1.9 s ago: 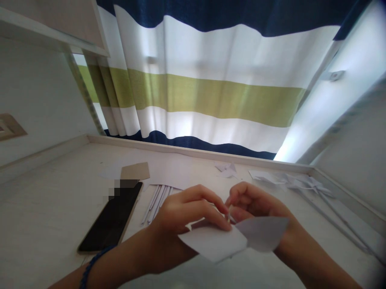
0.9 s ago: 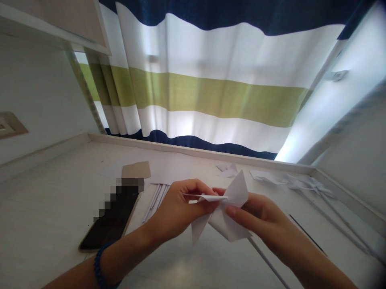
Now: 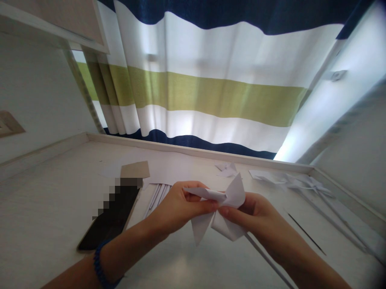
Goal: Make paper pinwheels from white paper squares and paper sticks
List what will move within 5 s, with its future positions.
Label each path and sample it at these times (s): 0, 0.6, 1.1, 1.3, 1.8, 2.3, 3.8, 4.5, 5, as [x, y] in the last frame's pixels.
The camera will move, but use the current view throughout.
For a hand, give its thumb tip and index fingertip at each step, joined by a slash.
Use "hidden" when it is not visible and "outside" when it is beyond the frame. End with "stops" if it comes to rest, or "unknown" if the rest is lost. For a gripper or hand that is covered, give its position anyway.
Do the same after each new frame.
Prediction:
rolled white paper stick: [261, 252] [261, 250] [260, 249] [260, 249] [260, 249] [259, 249] [253, 253] stops
left hand: [222, 207]/[216, 202] [219, 202]/[220, 197] [218, 202]/[221, 199] [218, 201]/[222, 195] [217, 203]/[222, 198] [219, 204]/[222, 200] [215, 206]/[217, 200] stops
right hand: [218, 209]/[210, 202] [219, 207]/[213, 205] [218, 205]/[211, 203] [218, 205]/[211, 201] [218, 204]/[211, 202] [216, 206]/[209, 202] [212, 204]/[213, 215] stops

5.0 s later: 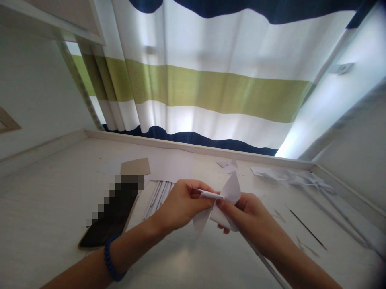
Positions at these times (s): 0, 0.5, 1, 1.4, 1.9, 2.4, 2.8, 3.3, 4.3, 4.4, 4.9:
white paper pinwheel: [216, 204] [201, 192] [191, 192] [196, 208] [196, 230] [196, 228] [202, 240] [199, 248] [203, 241] stops
rolled white paper stick: [256, 252] [253, 221] [251, 200] stops
left hand: [219, 202]/[217, 198] [203, 190]/[203, 187] [194, 175]/[194, 188] [197, 209]/[200, 207] [192, 220]/[192, 214] [189, 220]/[194, 195] [203, 229]/[197, 223] [198, 259]/[198, 230] [193, 256]/[204, 230] stops
right hand: [213, 200]/[213, 214] [217, 195]/[210, 195] [221, 180]/[218, 170] [207, 212]/[203, 199] [211, 231]/[207, 216] [209, 218]/[203, 214] [208, 216]/[202, 217] [209, 233]/[206, 217] [220, 259]/[209, 231] [220, 259]/[209, 231] [219, 264]/[211, 228]

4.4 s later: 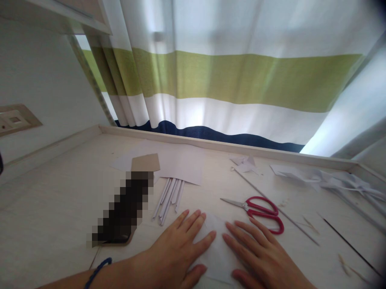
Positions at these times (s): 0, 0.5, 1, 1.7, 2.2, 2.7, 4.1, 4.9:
white paper pinwheel: [218, 247] [218, 247] [215, 238] [215, 240] [214, 237] [218, 236] [217, 245] [214, 245]
left hand: [207, 269]/[218, 235] [207, 268]/[218, 234] [206, 277]/[215, 227] [199, 258]/[214, 227] [201, 264]/[213, 225] outside/[229, 256] [210, 247]/[215, 244] [209, 247]/[207, 238]
right hand: [237, 270]/[224, 238] [236, 276]/[226, 234] [234, 275]/[229, 222] [238, 273]/[227, 235] [242, 261]/[232, 226] [249, 262]/[230, 245] [231, 248]/[220, 242] [229, 251]/[222, 246]

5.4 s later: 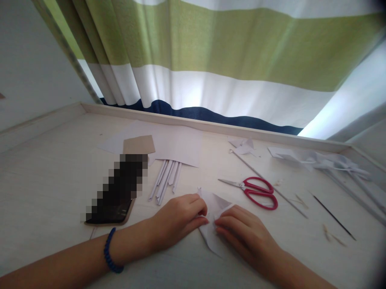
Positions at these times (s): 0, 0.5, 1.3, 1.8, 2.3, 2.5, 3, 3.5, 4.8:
left hand: [207, 222]/[203, 219] [208, 221]/[202, 220] [208, 220]/[201, 222] [210, 220]/[202, 221] [210, 221]/[201, 221] [210, 221]/[202, 221] [208, 219]/[203, 221] [219, 271]/[201, 224] [211, 275]/[199, 223]
right hand: [222, 231]/[215, 226] [221, 231]/[210, 219] [219, 230]/[208, 219] [221, 229]/[209, 219] [220, 229]/[209, 219] [220, 229]/[209, 218] [219, 232]/[209, 218] [219, 237]/[210, 218] [217, 214]/[214, 217]

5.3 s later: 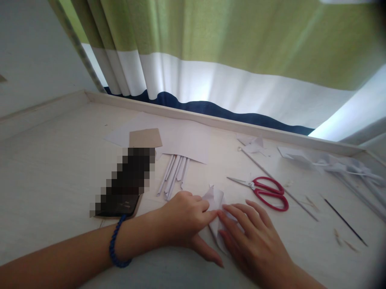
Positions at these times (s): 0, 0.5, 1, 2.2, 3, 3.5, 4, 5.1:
left hand: [224, 271]/[210, 219] [214, 225]/[216, 215] [220, 235]/[221, 216] [221, 269]/[211, 220] outside/[209, 223] outside/[209, 224] outside/[212, 223] outside/[210, 226]
right hand: [224, 228]/[218, 216] [233, 229]/[220, 215] [231, 232]/[220, 215] [218, 192]/[216, 194] [225, 212]/[221, 210] [228, 218]/[221, 211] [228, 221]/[218, 213] [229, 228]/[226, 227]

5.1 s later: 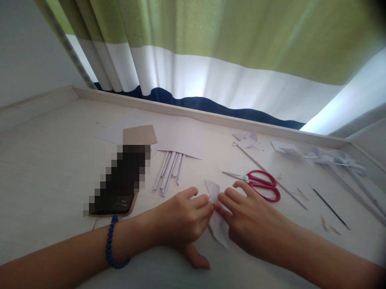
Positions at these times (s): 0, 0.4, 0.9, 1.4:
white paper pinwheel: [215, 210] [214, 210] [213, 218] [212, 221]
left hand: [216, 282]/[206, 219] [209, 271]/[210, 210] outside/[211, 229] outside/[211, 227]
right hand: [224, 220]/[222, 219] [229, 224]/[217, 209] [229, 220]/[212, 218] [226, 220]/[217, 217]

